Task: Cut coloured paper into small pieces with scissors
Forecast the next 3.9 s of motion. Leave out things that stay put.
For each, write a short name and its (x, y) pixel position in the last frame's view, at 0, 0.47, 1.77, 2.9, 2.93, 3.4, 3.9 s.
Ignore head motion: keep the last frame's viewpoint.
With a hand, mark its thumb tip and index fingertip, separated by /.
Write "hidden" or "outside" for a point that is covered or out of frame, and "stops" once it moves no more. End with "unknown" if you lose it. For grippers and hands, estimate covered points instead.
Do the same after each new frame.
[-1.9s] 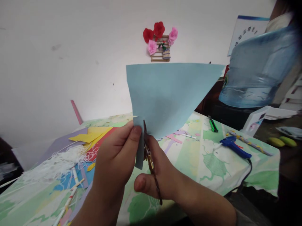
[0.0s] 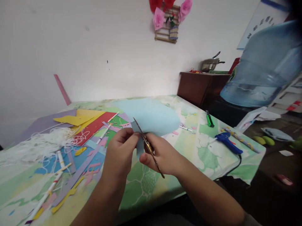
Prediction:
light blue paper sheet: (151, 116) (154, 119) (159, 114) (151, 137) (151, 139) (147, 139) (142, 140)
gold-handled scissors: (148, 146) (143, 148) (145, 143) (164, 125) (164, 125) (162, 131) (166, 130)
left hand: (138, 133)/(139, 134) (135, 130)/(137, 136) (138, 129)/(139, 136) (134, 129)/(132, 134) (134, 131)/(133, 135) (126, 133)/(126, 131) (124, 135)/(124, 135)
right hand: (137, 159)/(141, 145) (133, 162)/(136, 149) (141, 153)/(134, 144) (162, 130)/(162, 128) (160, 129)/(162, 126) (157, 135)/(162, 132) (160, 132)/(162, 130)

